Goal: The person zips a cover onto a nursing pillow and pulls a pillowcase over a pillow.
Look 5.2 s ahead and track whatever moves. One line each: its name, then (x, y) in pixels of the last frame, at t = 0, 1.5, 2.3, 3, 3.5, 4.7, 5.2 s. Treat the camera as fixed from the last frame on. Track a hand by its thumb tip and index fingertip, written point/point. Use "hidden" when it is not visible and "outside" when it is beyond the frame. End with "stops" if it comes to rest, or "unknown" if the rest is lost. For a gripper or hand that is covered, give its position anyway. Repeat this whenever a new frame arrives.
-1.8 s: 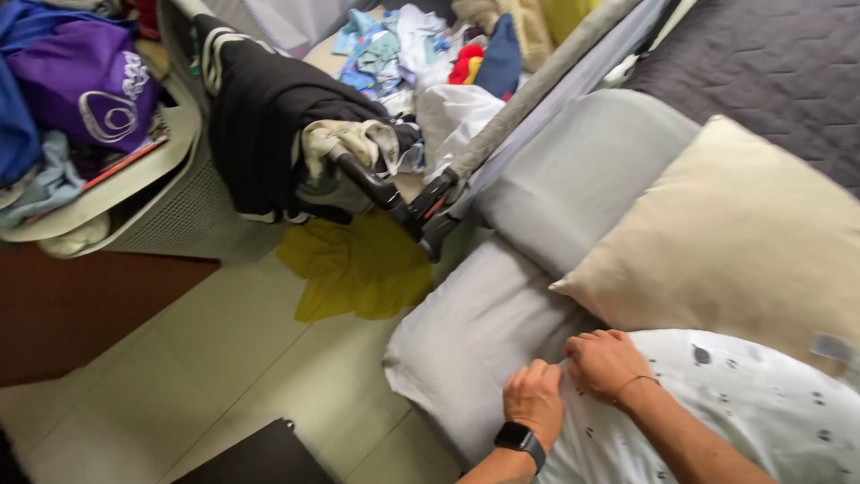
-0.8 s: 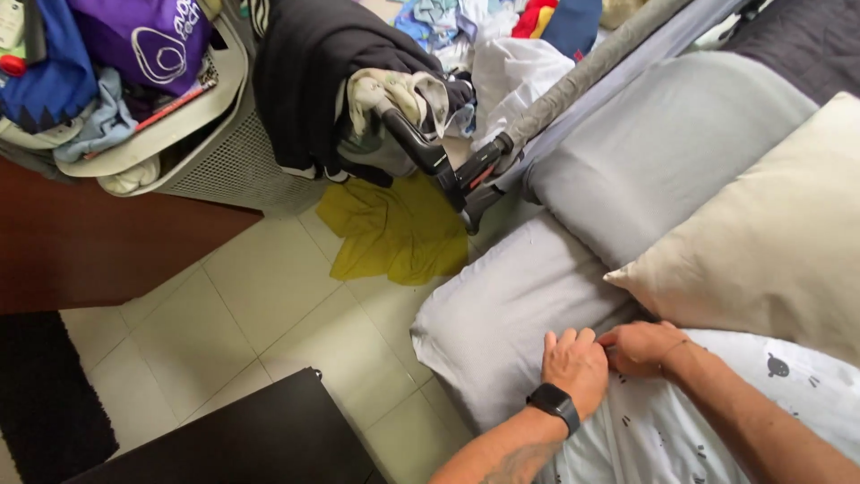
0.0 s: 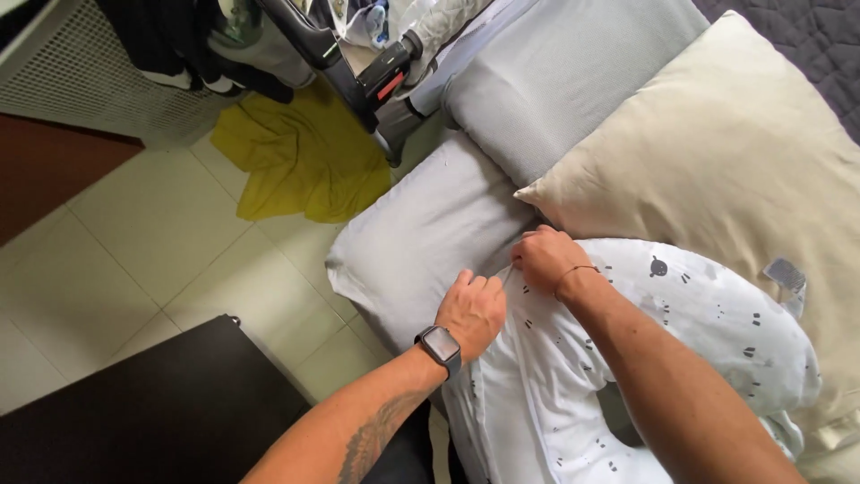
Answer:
white sheep-print nursing pillow: (591, 370) (590, 362) (589, 370) (577, 394) (576, 402) (563, 383) (564, 408)
left hand: (492, 302)/(491, 312) (491, 299)/(489, 303) (498, 296)/(490, 302) (505, 319)/(486, 322) (490, 422)/(482, 441) (519, 440)/(505, 447) (507, 441)/(487, 463)
right hand: (515, 263)/(517, 264) (504, 310)/(510, 314) (504, 347)/(502, 345) (510, 417)/(506, 413) (505, 479)/(505, 442) (569, 414)/(571, 405) outside

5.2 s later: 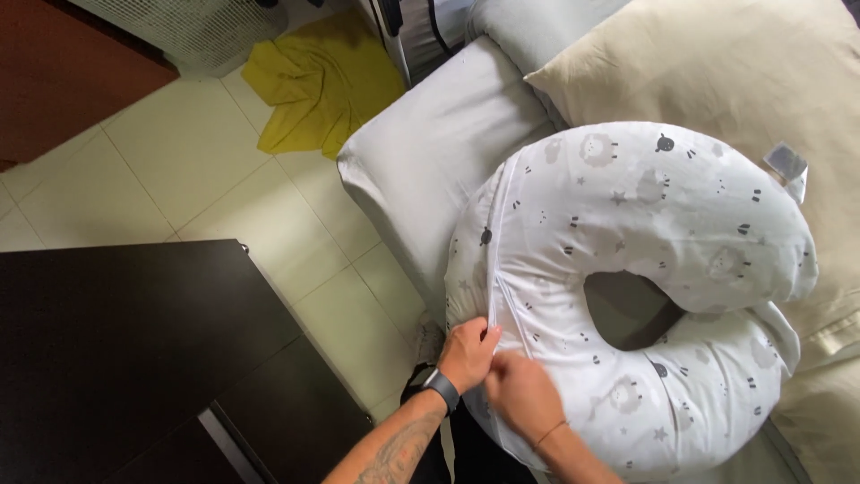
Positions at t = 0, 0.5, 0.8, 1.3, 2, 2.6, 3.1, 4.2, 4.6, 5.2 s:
white sheep-print nursing pillow: (558, 296) (565, 279) (565, 276) (560, 290) (553, 301) (550, 314) (552, 307) (551, 292) (554, 294) (557, 305)
left hand: (498, 327)/(476, 346) (506, 331)/(494, 346) (503, 330)/(492, 348) (499, 308)/(475, 330) (494, 320)/(503, 321) (505, 394)/(478, 396) (530, 395)/(514, 419) (515, 367)/(508, 384) (512, 372)/(505, 391) (519, 332)/(493, 343)
right hand: (492, 374)/(486, 378) (519, 280)/(500, 277) (502, 277)/(503, 281) (513, 331)/(519, 338) (520, 349)/(513, 354) (533, 399)/(562, 396) (506, 384)/(505, 348) (506, 328)/(508, 327) (506, 324)/(523, 330) (525, 352)/(526, 349)

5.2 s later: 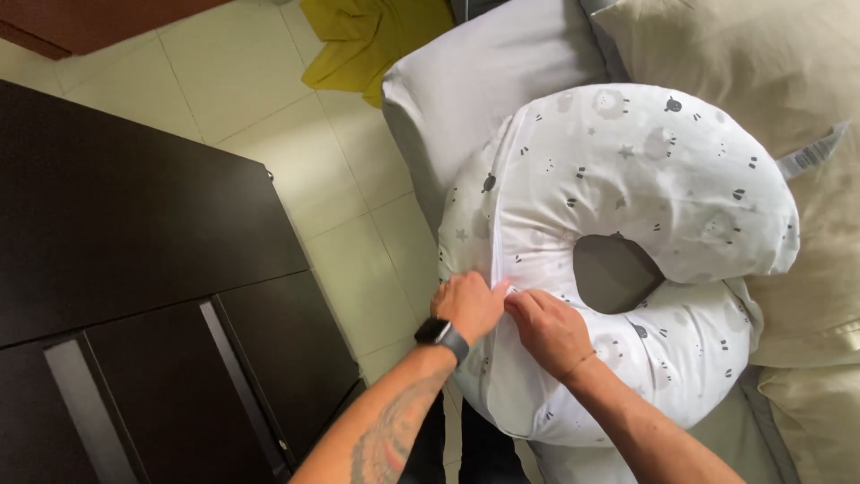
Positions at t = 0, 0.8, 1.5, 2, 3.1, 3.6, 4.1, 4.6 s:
white sheep-print nursing pillow: (548, 262) (544, 254) (546, 263) (542, 269) (538, 276) (541, 274) (534, 279) (534, 284)
left hand: (509, 283)/(480, 297) (484, 312)/(476, 328) (492, 309)/(481, 325) (475, 351)/(469, 362) (496, 346)/(485, 360) (494, 349)/(490, 367) (500, 366)/(485, 372) (485, 361)/(455, 363)
right hand: (510, 308)/(511, 306) (490, 364)/(490, 335) (489, 389)/(475, 348) (538, 357)/(544, 352) (495, 366)/(499, 361) (496, 307)/(496, 294) (500, 349)/(502, 355) (502, 370)/(502, 368)

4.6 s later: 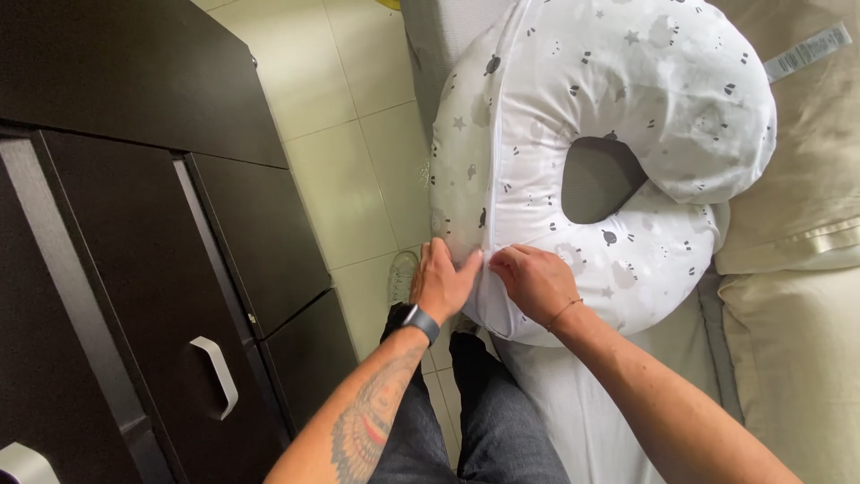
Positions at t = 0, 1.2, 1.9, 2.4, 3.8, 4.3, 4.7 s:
left hand: (483, 255)/(450, 262) (511, 229)/(445, 225) (490, 274)/(451, 264) (478, 265)/(473, 276) (500, 226)/(484, 256) (489, 272)/(479, 281) (511, 313)/(513, 313)
right hand: (498, 270)/(497, 268) (499, 275)/(498, 276) (501, 254)/(503, 253) (497, 260)/(499, 258) (516, 319)/(509, 317) (506, 345)/(506, 338) (512, 219)/(550, 204)

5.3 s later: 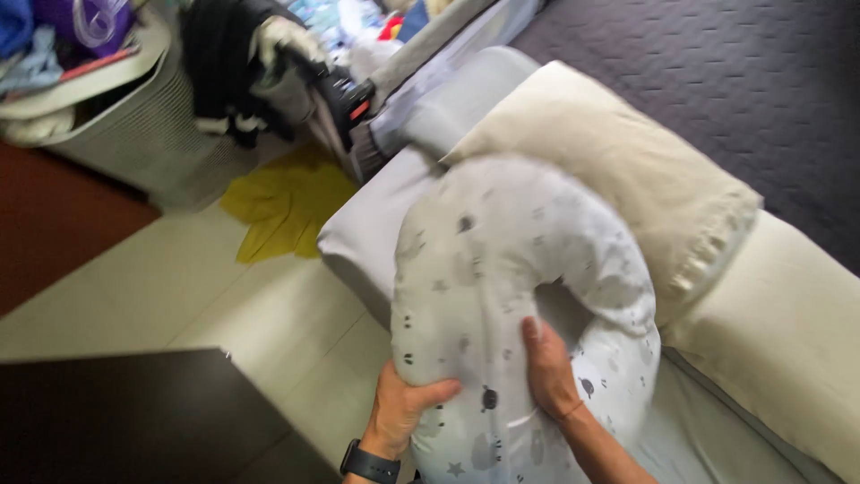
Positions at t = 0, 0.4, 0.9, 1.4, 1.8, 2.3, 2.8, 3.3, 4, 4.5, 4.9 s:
white sheep-print nursing pillow: (497, 329) (678, 339) (623, 346) (641, 336) (617, 311) (638, 296) (618, 332) (617, 350) (609, 356) (616, 349) (661, 402)
left hand: (462, 385)/(449, 348) (605, 459)/(638, 397) (587, 342)/(582, 308) (560, 295)/(543, 252) (593, 220)/(592, 158) (619, 224)/(619, 157) (530, 199)/(515, 231) (500, 245)/(482, 257) (450, 343)/(446, 358) (516, 256)/(497, 268) (551, 304)/(540, 303)
right hand: (530, 317)/(509, 327) (803, 439)/(724, 421) (647, 374)/(669, 355) (713, 354)/(761, 334) (704, 271)/(756, 246) (720, 251)/(761, 247) (782, 359)/(757, 390) (685, 332)/(694, 323) (689, 212)/(679, 236) (764, 377)/(750, 393) (805, 466)/(780, 465)

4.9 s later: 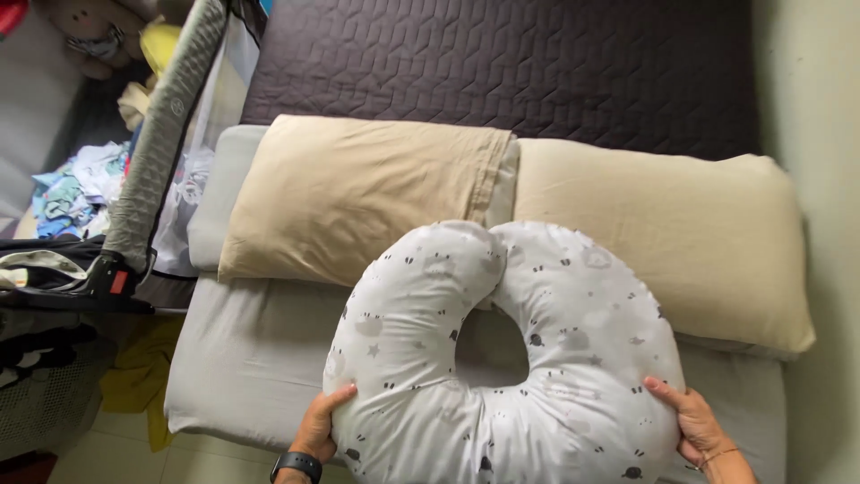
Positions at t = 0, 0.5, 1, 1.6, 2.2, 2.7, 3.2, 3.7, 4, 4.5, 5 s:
white sheep-print nursing pillow: (490, 417) (602, 263) (453, 223) stops
left hand: (353, 388)/(362, 376) (402, 265)/(395, 267) (439, 429)/(435, 421) outside outside outside outside outside outside (0, 202)/(23, 190) outside/(2, 183)
right hand: (645, 380)/(637, 380) (815, 282)/(821, 286) (538, 416)/(520, 408) outside outside outside outside outside/(26, 312) (8, 293)/(37, 279) (25, 206)/(56, 198) outside/(27, 176)

